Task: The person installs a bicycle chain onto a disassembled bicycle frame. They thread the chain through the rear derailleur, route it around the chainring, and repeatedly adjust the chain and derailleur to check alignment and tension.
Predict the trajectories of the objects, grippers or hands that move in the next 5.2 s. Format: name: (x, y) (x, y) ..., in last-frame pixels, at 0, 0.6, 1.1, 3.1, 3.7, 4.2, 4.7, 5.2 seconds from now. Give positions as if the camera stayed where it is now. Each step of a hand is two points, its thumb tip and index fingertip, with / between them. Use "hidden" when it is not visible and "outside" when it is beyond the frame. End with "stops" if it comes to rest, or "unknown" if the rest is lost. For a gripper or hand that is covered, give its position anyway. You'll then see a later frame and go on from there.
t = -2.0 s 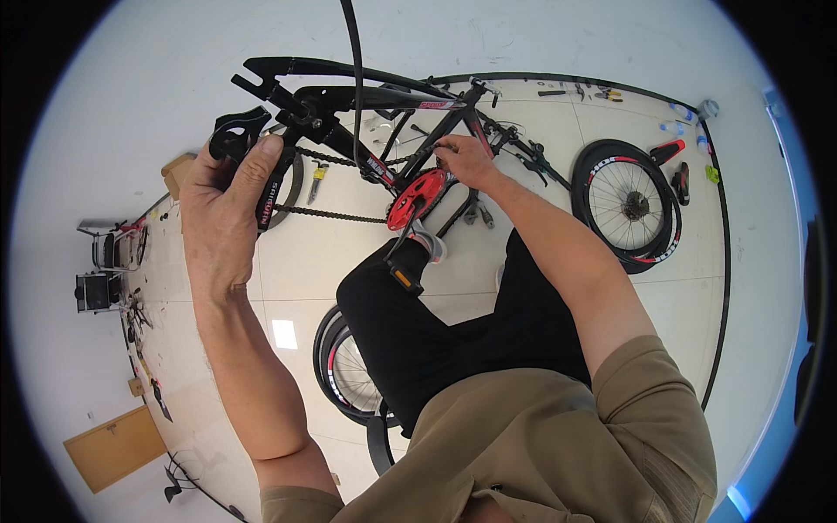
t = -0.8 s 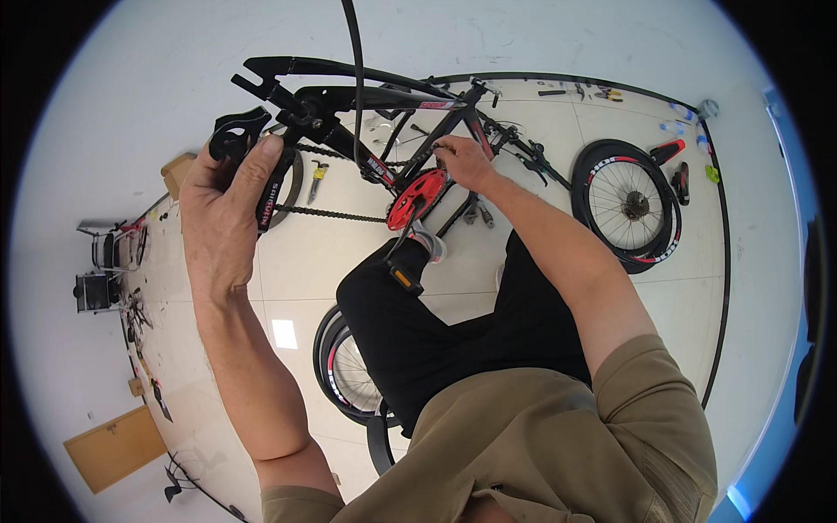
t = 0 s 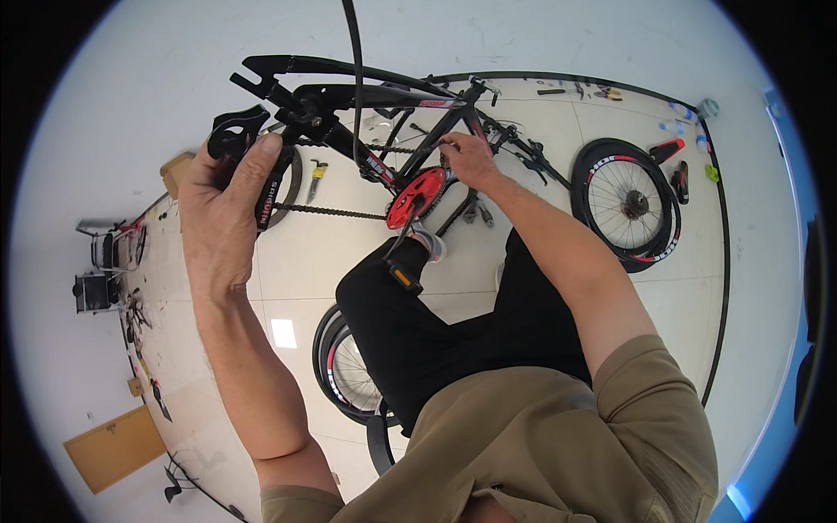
black bicycle frame with red chainring: (379, 127) (380, 127) (379, 126) (382, 127) (380, 128) (387, 126) (397, 124) (428, 119)
bicycle chain: (395, 149) (395, 162) (395, 165) (381, 178) (385, 178) (384, 175) (384, 175) (418, 169)
left hand: (270, 139)/(268, 135) (271, 138)/(267, 137) (271, 140)/(267, 138) (276, 137)/(272, 136) (277, 136)/(272, 134) (278, 129)/(276, 132) (258, 141)/(252, 134) (198, 201)/(211, 182)
right hand: (439, 148)/(439, 147) (435, 153)/(435, 150) (432, 155)/(432, 152) (423, 173)/(413, 172) (463, 184)/(452, 162) (468, 247)/(463, 239) (457, 190)/(455, 184) (427, 190)/(415, 181)

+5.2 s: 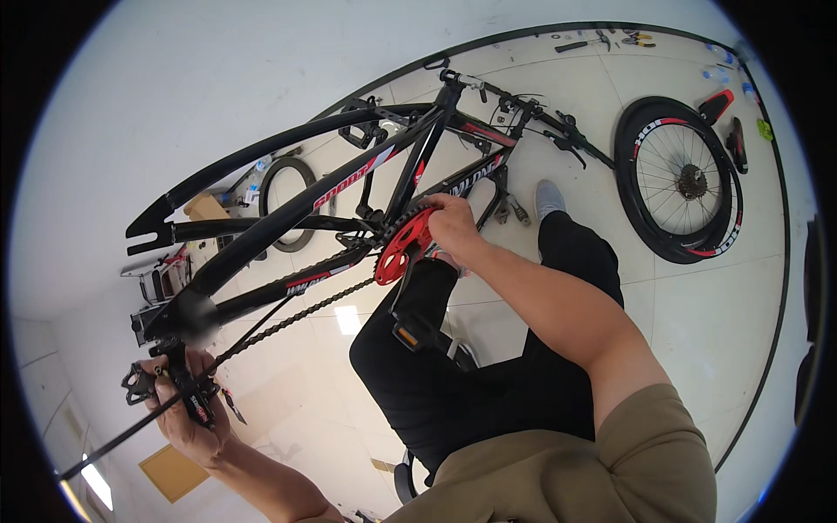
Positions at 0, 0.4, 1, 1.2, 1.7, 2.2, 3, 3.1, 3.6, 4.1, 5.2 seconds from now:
black bicycle frame with red chainring: (353, 199) (353, 192) (322, 213) (320, 214) (327, 202) stops
bicycle chain: (390, 229) (390, 224) (377, 237) (375, 235) (377, 233) (383, 223) (388, 223) (389, 222) (395, 219) (392, 221) (366, 238)
left hand: (159, 384)/(163, 356) (155, 383)/(161, 351) (131, 399)/(152, 350) (120, 399)/(147, 350) (197, 308)/(196, 301) (272, 277)/(268, 275) (383, 254)/(386, 243) (386, 254)/(389, 244) (406, 242)/(408, 230) (397, 250)/(399, 236) (337, 254)/(334, 247)
right hand: (435, 213)/(420, 203) (437, 212)/(424, 205) (433, 216)/(427, 208) (437, 215)/(430, 206) (434, 212)/(431, 207) (431, 211)/(429, 206) (435, 219)/(431, 208) (437, 219)/(432, 207) (448, 217)/(435, 215) (447, 208)/(431, 204) (421, 207)/(420, 206)

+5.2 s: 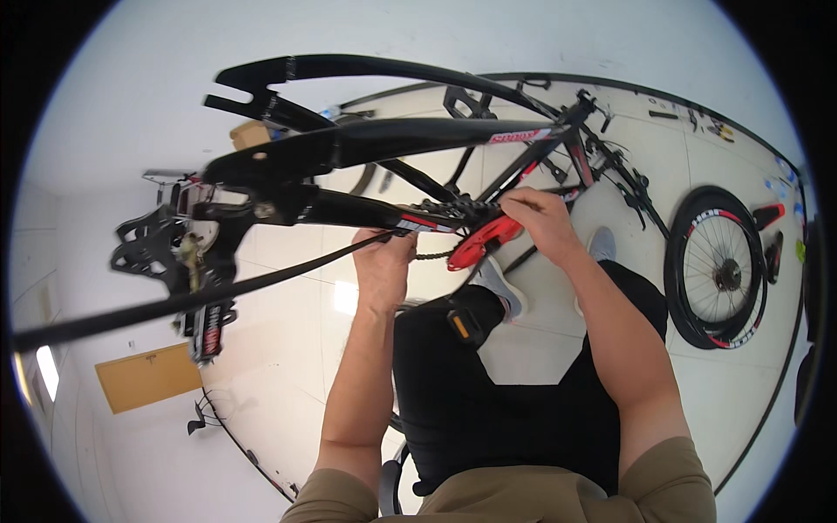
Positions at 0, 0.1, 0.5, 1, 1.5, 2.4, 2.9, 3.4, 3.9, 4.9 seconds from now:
black bicycle frame with red chainring: (432, 166) (432, 166) (432, 166) (432, 166) (432, 166) (445, 142) (408, 166) (424, 164) (378, 197) (440, 196)
bicycle chain: (460, 216) (457, 213) (443, 218) (431, 197) (392, 238) (347, 313) (347, 313) (347, 313) (347, 313) (480, 154)
left hand: (414, 223)/(412, 215) (408, 225)/(407, 216) (412, 234)/(413, 210) (385, 209)/(383, 206) (341, 207)/(341, 207) (176, 173)/(226, 153) (250, 143)/(274, 115) (233, 140)/(259, 98) (232, 141)/(263, 107) (214, 147)/(256, 117)
right hand: (506, 208)/(503, 207) (504, 208)/(500, 204) (507, 210)/(502, 210) (494, 192)/(491, 197) (501, 159)/(495, 170) (432, 156)/(458, 123) (460, 172)/(476, 135) (385, 75)/(405, 105) (490, 182)/(484, 163) (546, 172)/(552, 169)

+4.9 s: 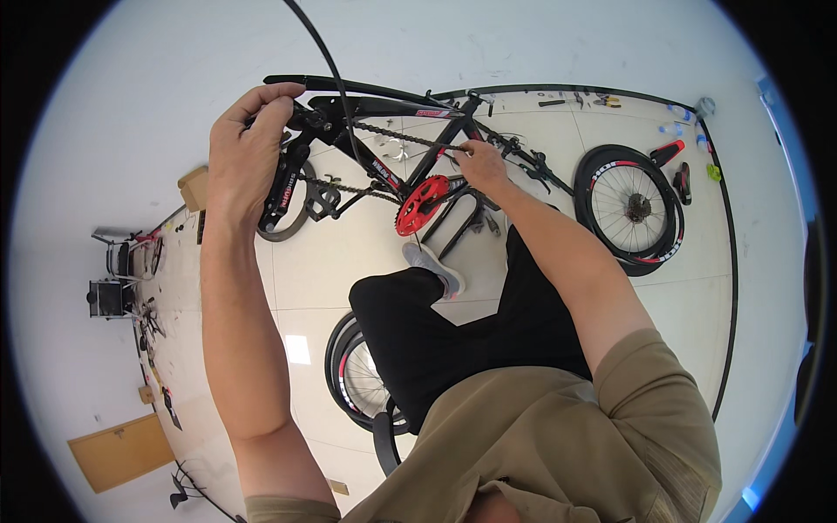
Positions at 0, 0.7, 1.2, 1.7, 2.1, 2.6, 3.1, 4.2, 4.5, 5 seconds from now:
bicycle chain: (407, 137) (397, 146) (395, 157) (395, 150) (396, 148) (395, 166) (395, 177) (379, 194) (379, 200) (375, 193)
left hand: (285, 101)/(301, 95) (286, 101)/(297, 99) (284, 104)/(295, 103) (286, 102)/(297, 102) (285, 102)/(297, 99) (283, 104)/(294, 103) (283, 105)/(295, 103) (263, 109)/(271, 107) (240, 121)/(248, 119) (233, 121)/(244, 117)
right hand: (455, 152)/(459, 151) (435, 166)/(441, 166) (433, 162)/(440, 165) (432, 162)/(437, 165) (431, 162)/(436, 165) (428, 166)/(433, 168) (450, 180)/(434, 176) (443, 208)/(437, 195) (437, 207)/(434, 203) (423, 227)/(418, 225)

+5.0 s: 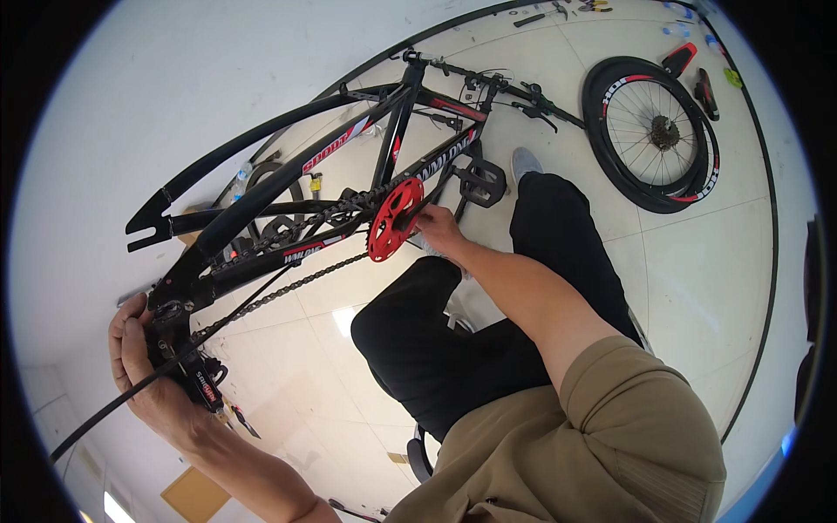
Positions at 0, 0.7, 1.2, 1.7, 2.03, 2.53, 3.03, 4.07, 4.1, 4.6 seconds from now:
black bicycle frame with red chainring: (323, 179) (314, 196) (328, 184) (319, 190) stops
left hand: (130, 317)/(138, 295) (133, 312)/(141, 287) (132, 314)/(140, 286) (130, 316)/(141, 288) (128, 317)/(138, 287) (127, 321)/(138, 294) (116, 338)/(127, 314) (123, 330)/(136, 304) (124, 328)/(137, 302) (127, 324)/(141, 295)
right hand: (416, 218)/(410, 216) (408, 231)/(403, 233) (406, 232)/(406, 231) (414, 241)/(413, 233) (420, 239)/(420, 235) (432, 242)/(430, 239) (430, 244)/(429, 244) (443, 252)/(438, 243) stops

